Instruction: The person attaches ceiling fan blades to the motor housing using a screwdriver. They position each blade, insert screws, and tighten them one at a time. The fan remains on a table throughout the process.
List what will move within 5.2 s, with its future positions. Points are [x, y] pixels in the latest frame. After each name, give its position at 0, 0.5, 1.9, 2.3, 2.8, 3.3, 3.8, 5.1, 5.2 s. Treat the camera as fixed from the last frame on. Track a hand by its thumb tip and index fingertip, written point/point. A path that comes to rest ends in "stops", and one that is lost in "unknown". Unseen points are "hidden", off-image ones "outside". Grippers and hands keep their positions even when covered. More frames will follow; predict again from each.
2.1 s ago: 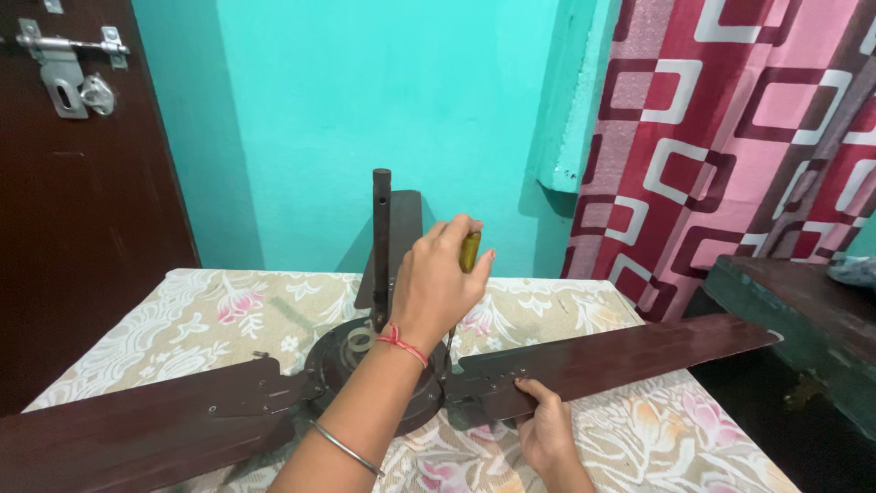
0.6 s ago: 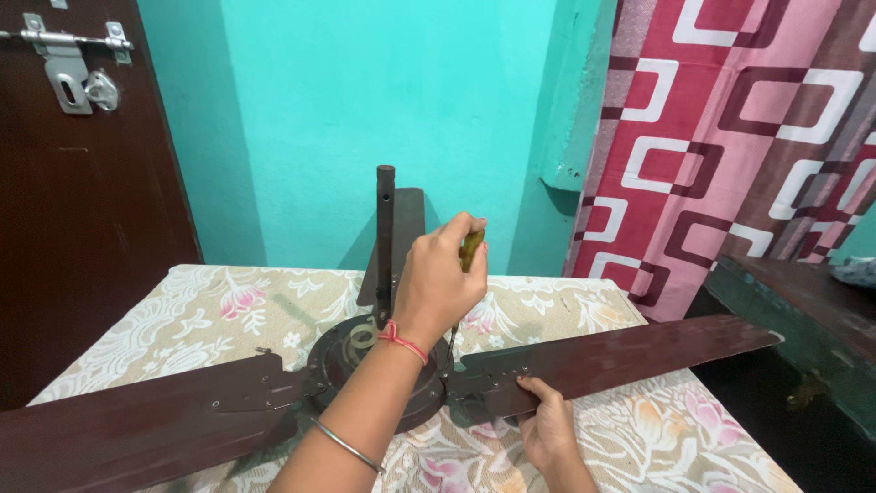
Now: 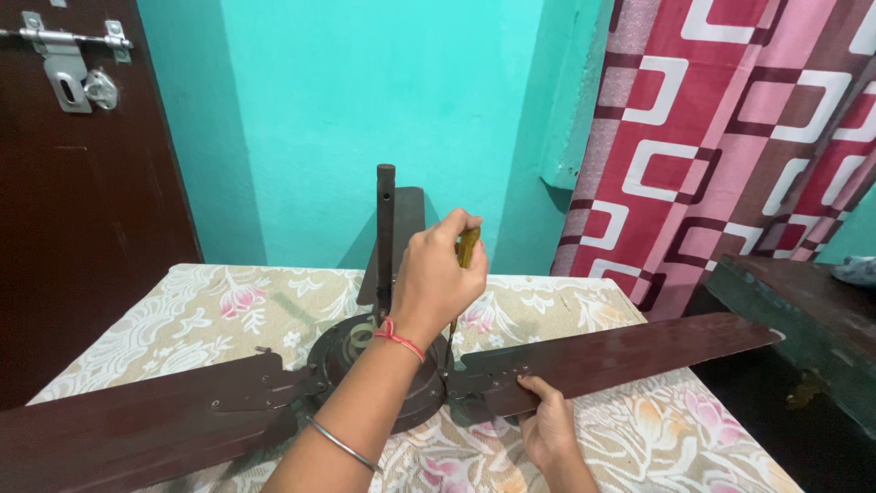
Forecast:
left hand: [482, 240]/[474, 225] [493, 247]/[474, 230] [491, 252]/[480, 227] [486, 255]/[475, 228] [480, 253]/[473, 225] [486, 261]/[483, 224] [488, 258]/[478, 224] [483, 265]/[475, 219] [478, 264]/[471, 218]

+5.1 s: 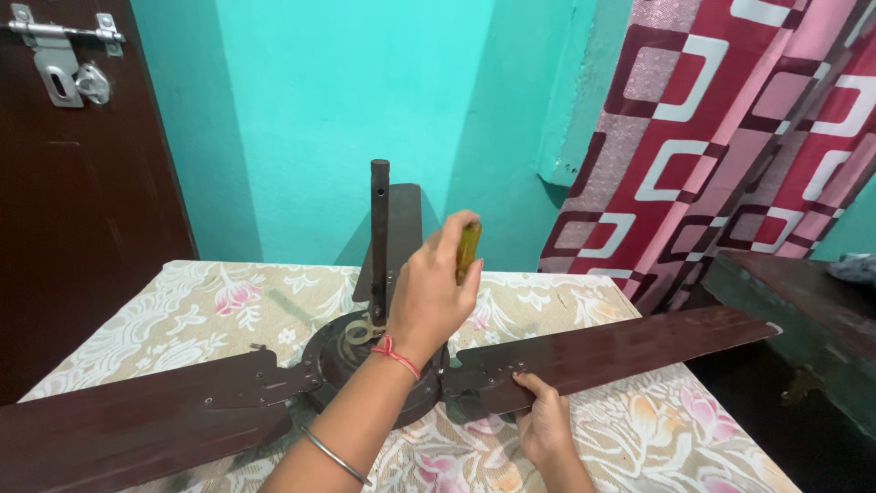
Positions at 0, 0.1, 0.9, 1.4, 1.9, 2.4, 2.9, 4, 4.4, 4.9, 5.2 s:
yellow-handled screwdriver: [463, 271] [459, 272] [460, 276] [454, 308] [441, 356] [294, 326] [209, 336] [414, 458] [430, 481] stops
brown fan blade: [616, 353] [617, 353] [617, 356] [615, 355] [614, 359] [611, 366] [598, 368] [591, 349] [563, 343] [549, 344] [530, 334]
left hand: [480, 261]/[473, 215] [476, 261]/[469, 214] [477, 261]/[470, 222] [468, 325]/[452, 311] [438, 367]/[434, 360] [324, 346]/[322, 340] [247, 332]/[246, 322] [460, 468]/[457, 440] [307, 346]/[291, 357] [299, 385]/[297, 381] [306, 388]/[303, 388]
right hand: [521, 375]/[520, 367] [522, 376]/[521, 367] [523, 376]/[523, 368] [525, 378]/[526, 368] [525, 377]/[523, 372] [527, 380]/[524, 375] [533, 389]/[537, 370] [529, 379]/[526, 366] [522, 377]/[530, 357] [524, 372]/[524, 355] [518, 362]/[512, 347]

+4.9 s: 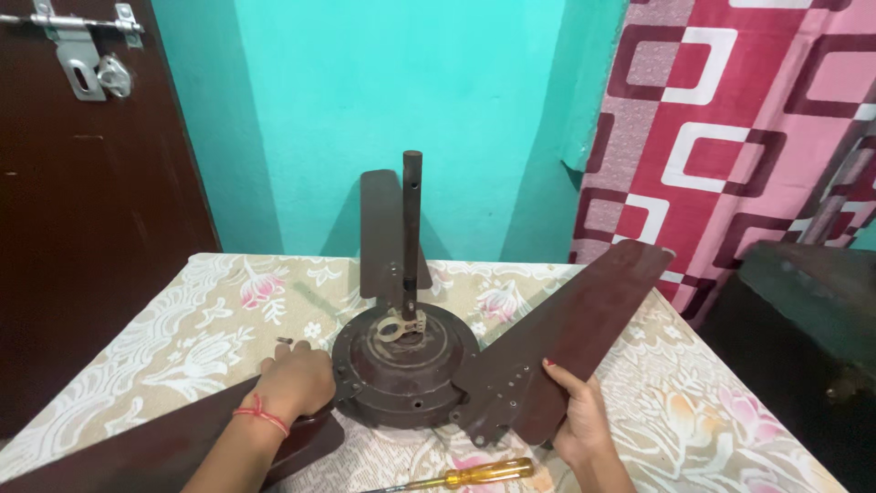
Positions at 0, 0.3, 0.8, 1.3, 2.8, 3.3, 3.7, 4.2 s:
brown fan blade: [575, 336] [555, 325] [546, 255] [279, 125] [115, 382] [131, 383] [143, 379] [143, 379]
left hand: [322, 375]/[319, 370] [329, 378]/[326, 378] [346, 320]/[347, 305] [204, 221]/[200, 189] [109, 398]/[71, 405] [143, 376]/[116, 376] [317, 320]/[273, 301] [422, 333]/[370, 307]
right hand: [548, 364]/[548, 346] [542, 354]/[536, 338] [516, 322]/[523, 301] [248, 250]/[280, 207] [123, 363]/[192, 364] [150, 374]/[181, 329] [332, 357]/[315, 334] [454, 364]/[448, 341]

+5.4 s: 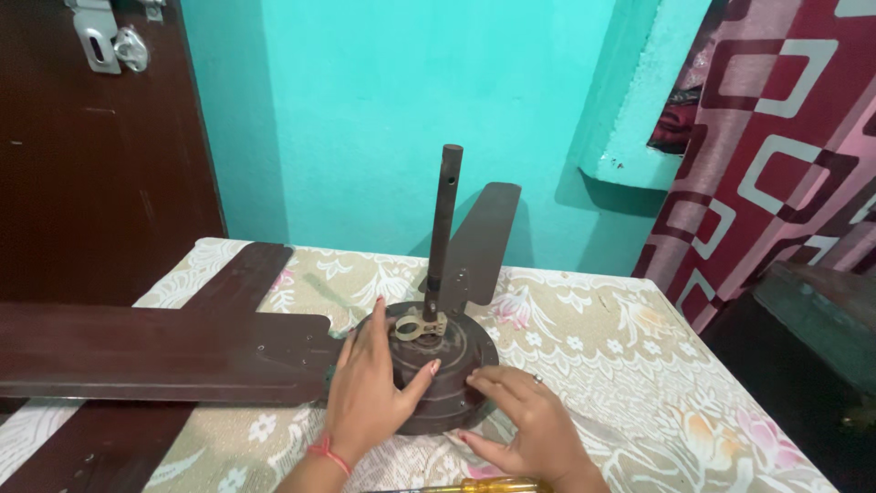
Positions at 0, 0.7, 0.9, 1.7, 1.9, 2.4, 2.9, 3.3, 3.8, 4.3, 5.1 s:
yellow-handled screwdriver: [472, 486] [472, 486] [472, 486] [472, 486] [472, 486] [472, 486] [480, 487] [495, 309] [495, 303] [513, 303] [516, 298]
left hand: [431, 364]/[373, 298] [440, 384]/[382, 310] [428, 381]/[379, 309] [431, 380]/[387, 305] [427, 380]/[383, 303] [424, 378]/[393, 312] [518, 492]/[513, 471] [497, 330]/[497, 265] [500, 296]/[489, 228] [512, 305]/[512, 237] [515, 297]/[526, 232]
right hand: [469, 435]/[477, 383] [470, 428]/[481, 393] [463, 439]/[473, 399] [462, 433]/[468, 401] [467, 429]/[469, 395] [477, 425]/[479, 380] [522, 399]/[499, 379] [500, 405]/[488, 377] [483, 410]/[478, 383] stops

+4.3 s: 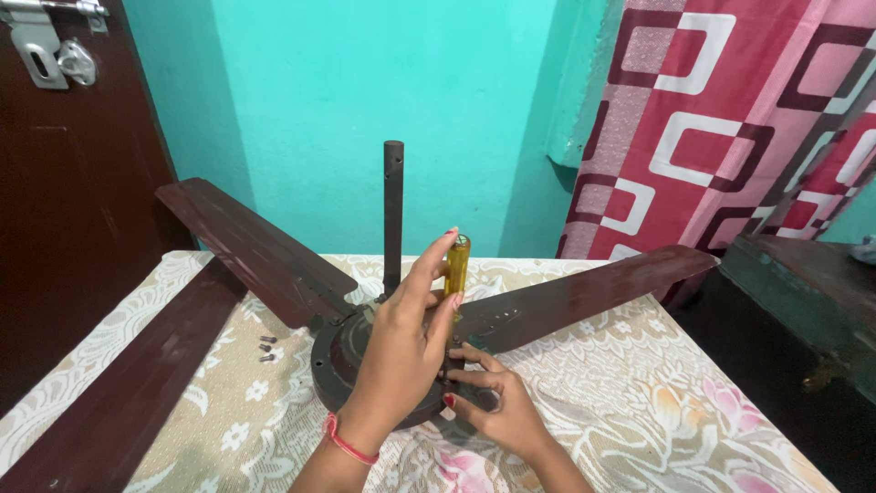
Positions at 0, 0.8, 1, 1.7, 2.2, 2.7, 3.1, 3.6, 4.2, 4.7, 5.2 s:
left hand: [458, 299]/[451, 231] [459, 291]/[463, 225] [465, 293]/[467, 229] [469, 296]/[470, 223] [465, 300]/[457, 224] [468, 293]/[467, 221] [471, 292]/[463, 208] [472, 259]/[470, 219] [491, 250]/[492, 222] [490, 254]/[480, 227] [492, 259]/[479, 227]
right hand: [450, 407]/[444, 379] [452, 406]/[444, 381] [451, 406]/[444, 380] [445, 423]/[446, 374] [448, 417]/[446, 375] [442, 421]/[441, 378] [450, 408]/[443, 382] [451, 410]/[442, 382] [449, 407]/[444, 382] [452, 402]/[445, 381] [458, 368]/[458, 384]

